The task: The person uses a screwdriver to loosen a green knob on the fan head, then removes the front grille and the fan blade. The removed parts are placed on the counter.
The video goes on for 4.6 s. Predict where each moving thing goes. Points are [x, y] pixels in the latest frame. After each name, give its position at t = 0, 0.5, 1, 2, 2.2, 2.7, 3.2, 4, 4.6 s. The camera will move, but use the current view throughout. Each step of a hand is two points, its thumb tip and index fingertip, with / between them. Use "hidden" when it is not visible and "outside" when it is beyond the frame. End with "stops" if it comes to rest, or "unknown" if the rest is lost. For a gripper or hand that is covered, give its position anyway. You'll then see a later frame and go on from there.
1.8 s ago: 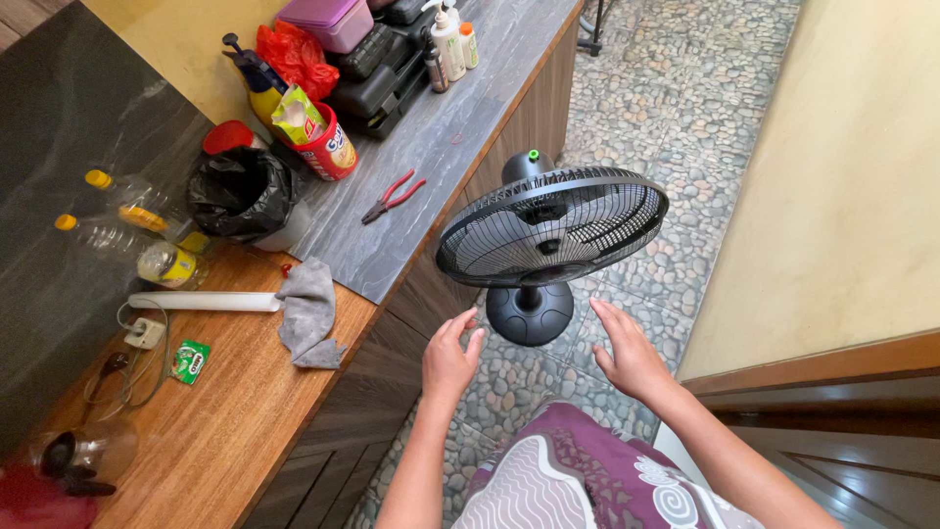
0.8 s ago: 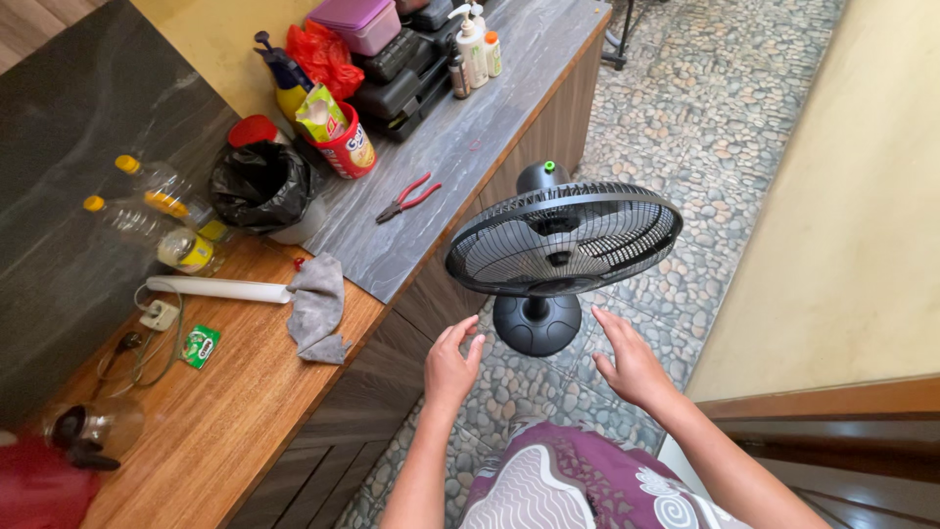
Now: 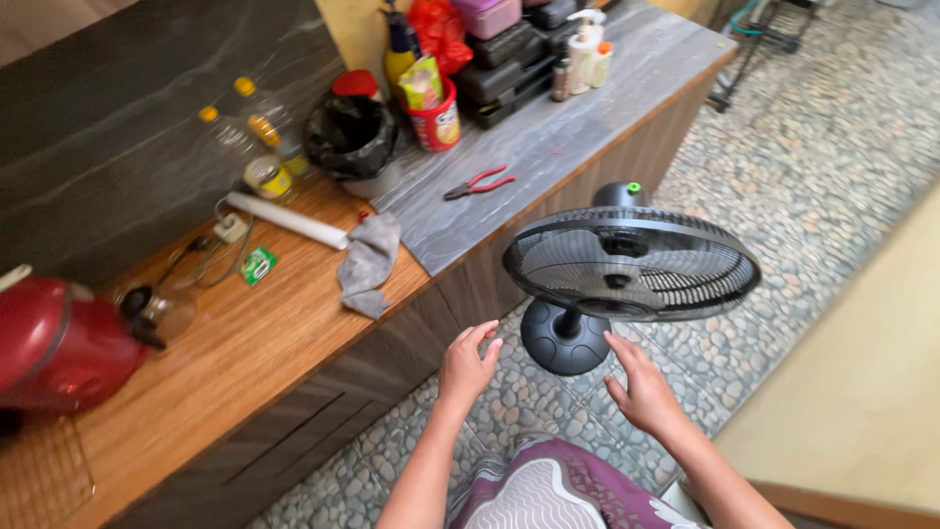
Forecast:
red and black screwdriver: [363, 216] [363, 216] [363, 216] [353, 225] [337, 236] [452, 292] [746, 375] [768, 320] [762, 319]
left hand: [499, 342]/[494, 322] [424, 311]/[376, 280] [400, 230]/[370, 204] [372, 233]/[368, 232] [368, 238]/[352, 235] [486, 308]/[484, 287] [483, 262]/[485, 254] [500, 261]/[499, 257] [495, 258]/[491, 249]
right hand: [606, 378]/[608, 332] [507, 345]/[487, 310] [450, 300]/[437, 272] [462, 306]/[459, 284] [456, 300]/[449, 276] [449, 303]/[458, 261] [720, 363]/[724, 356] [748, 308]/[756, 289] [736, 313]/[735, 303]

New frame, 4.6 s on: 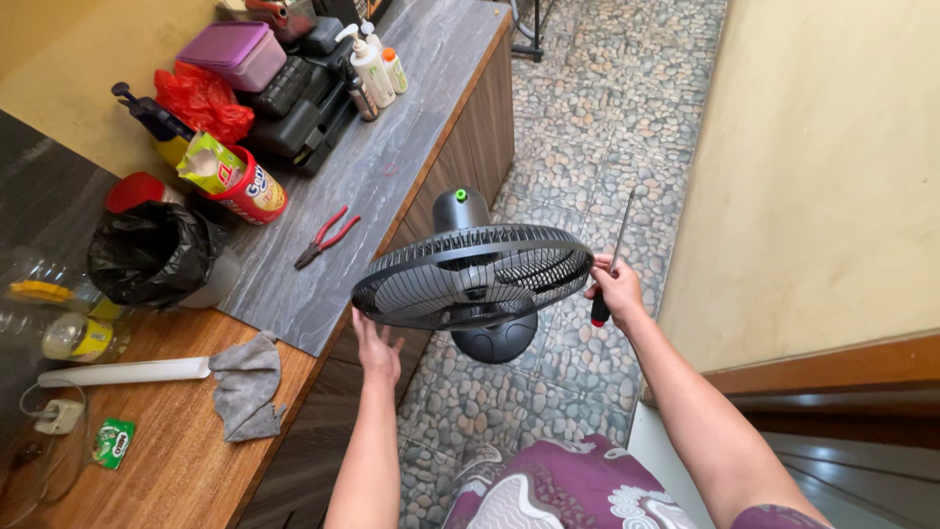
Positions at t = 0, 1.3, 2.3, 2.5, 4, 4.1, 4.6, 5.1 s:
red and black screwdriver: [613, 267] hidden [562, 360] [561, 353] [547, 310] [547, 312] [549, 281] [547, 286]
black pedestal fan: [474, 281] [493, 297] [471, 284] [431, 290] [427, 283] [447, 280] [467, 280] [472, 288]
left hand: [362, 321]/[358, 310] [441, 310]/[458, 295] [485, 305]/[486, 294] [480, 302]/[477, 299] [466, 312]/[467, 307] stops
right hand: [593, 268]/[589, 260] [556, 278]/[542, 276] [551, 361]/[546, 358] [557, 364]/[552, 352] [548, 322]/[542, 312] [548, 323]/[537, 310] [546, 278]/[542, 272] [546, 288]/[539, 275]

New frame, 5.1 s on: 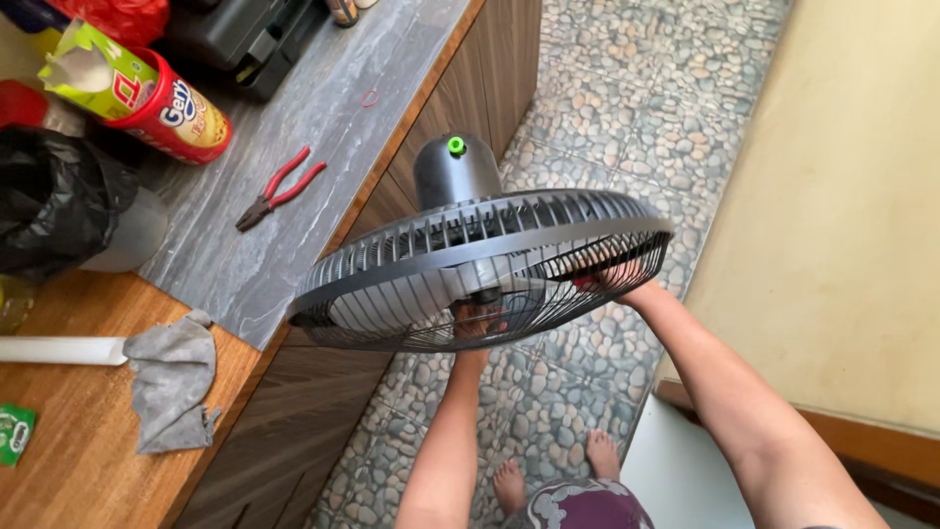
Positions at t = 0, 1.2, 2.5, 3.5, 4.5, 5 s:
black pedestal fan: [480, 270] [457, 278] [438, 261] [439, 263] [433, 270] [433, 271]
left hand: [463, 299]/[479, 291] [463, 302]/[471, 281] [461, 300]/[457, 287] [457, 301]/[461, 289] stops
right hand: [578, 281]/[570, 264] [585, 296]/[588, 292] [597, 292]/[587, 276] [594, 304]/[589, 292] [603, 288]/[580, 277] [600, 281]/[580, 272]

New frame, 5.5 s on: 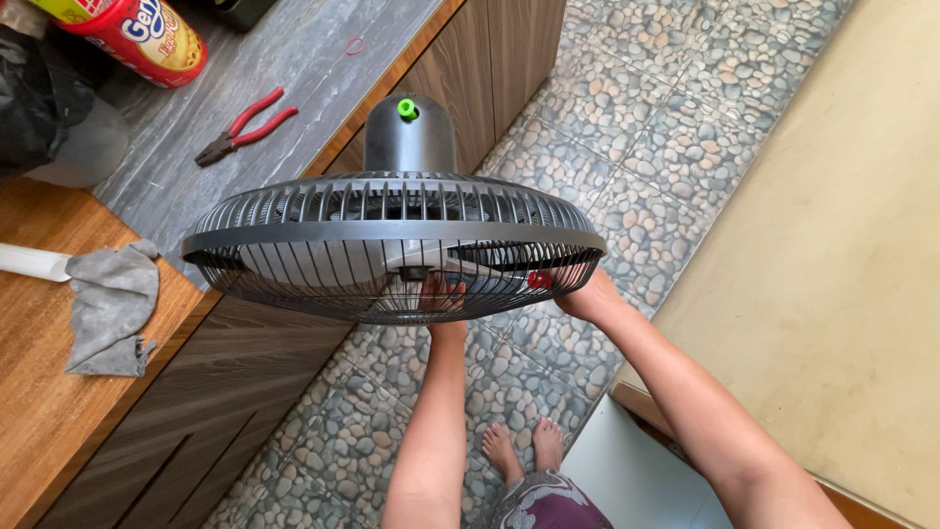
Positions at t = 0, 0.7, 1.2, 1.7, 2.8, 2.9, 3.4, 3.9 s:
right hand: [557, 284]/[540, 271] [555, 291]/[543, 270] [555, 298]/[541, 278] [554, 288]/[539, 268] [553, 264]/[551, 259] [554, 275]/[547, 261] [559, 268]/[547, 254] [557, 267]/[545, 253]

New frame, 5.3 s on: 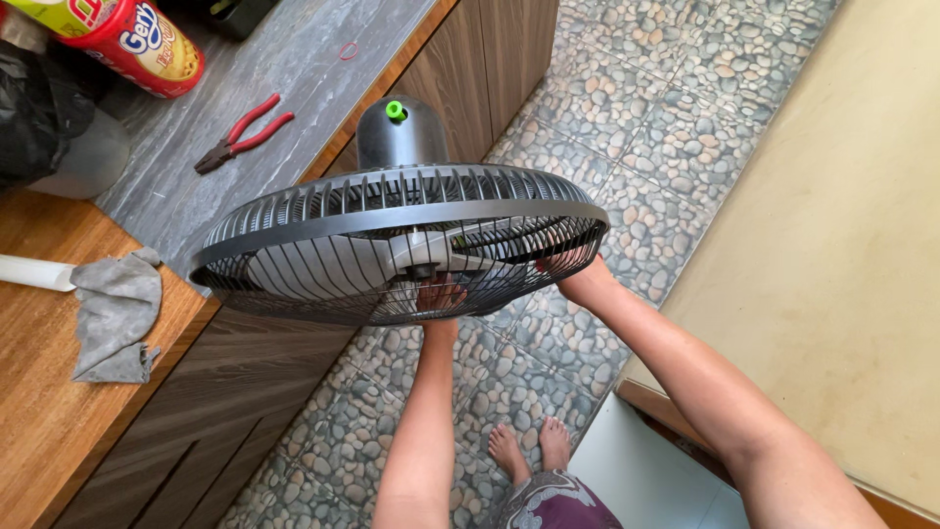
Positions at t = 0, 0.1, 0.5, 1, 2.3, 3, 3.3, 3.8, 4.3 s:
red and black screwdriver: [543, 263] [545, 264] [555, 262] [574, 263] [545, 281] [541, 281] [549, 271] [537, 267] [527, 275]
black pedestal fan: [407, 245] [410, 246] [411, 246] [427, 250] [362, 218] [376, 216] [381, 208] [399, 197] [390, 175]
left hand: [423, 286]/[432, 274] [424, 283]/[436, 273] [429, 282]/[438, 274] [433, 282]/[446, 270] [433, 268]/[435, 262] [435, 273]/[432, 265] [429, 275]/[429, 265] [447, 271]/[445, 262] [437, 255]/[434, 249]
right hand: [549, 264]/[540, 259] [547, 257]/[540, 250] [555, 280]/[540, 256] [554, 272]/[552, 258] [555, 292]/[543, 272] [546, 287]/[540, 279] [547, 274]/[538, 269] [553, 275]/[536, 268] [543, 283]/[526, 272]

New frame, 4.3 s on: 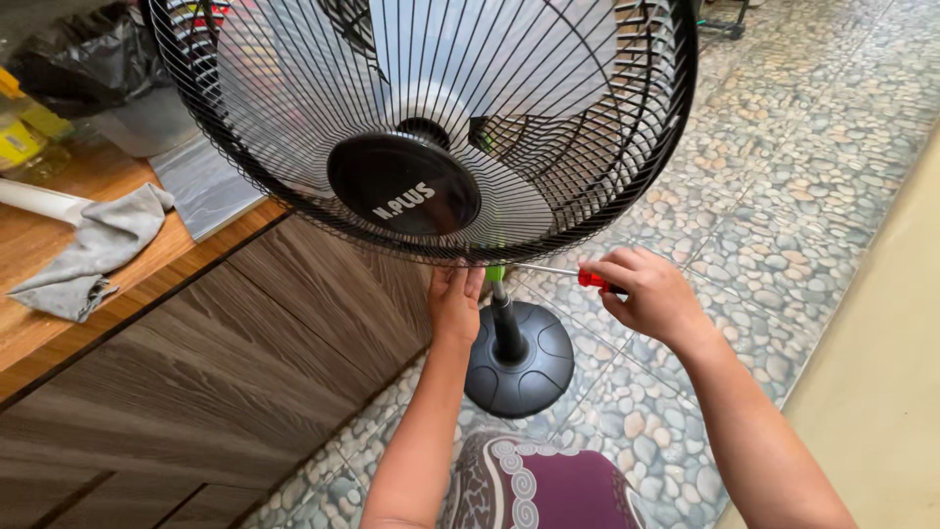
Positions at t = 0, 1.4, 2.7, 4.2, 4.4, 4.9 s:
black pedestal fan: [421, 147] [388, 140] [396, 137] [417, 132] stops
right hand: [605, 291]/[581, 266] [604, 306]/[590, 277] [597, 295]/[587, 259] [608, 284]/[605, 266] [617, 284]/[599, 261] [620, 286]/[598, 259]

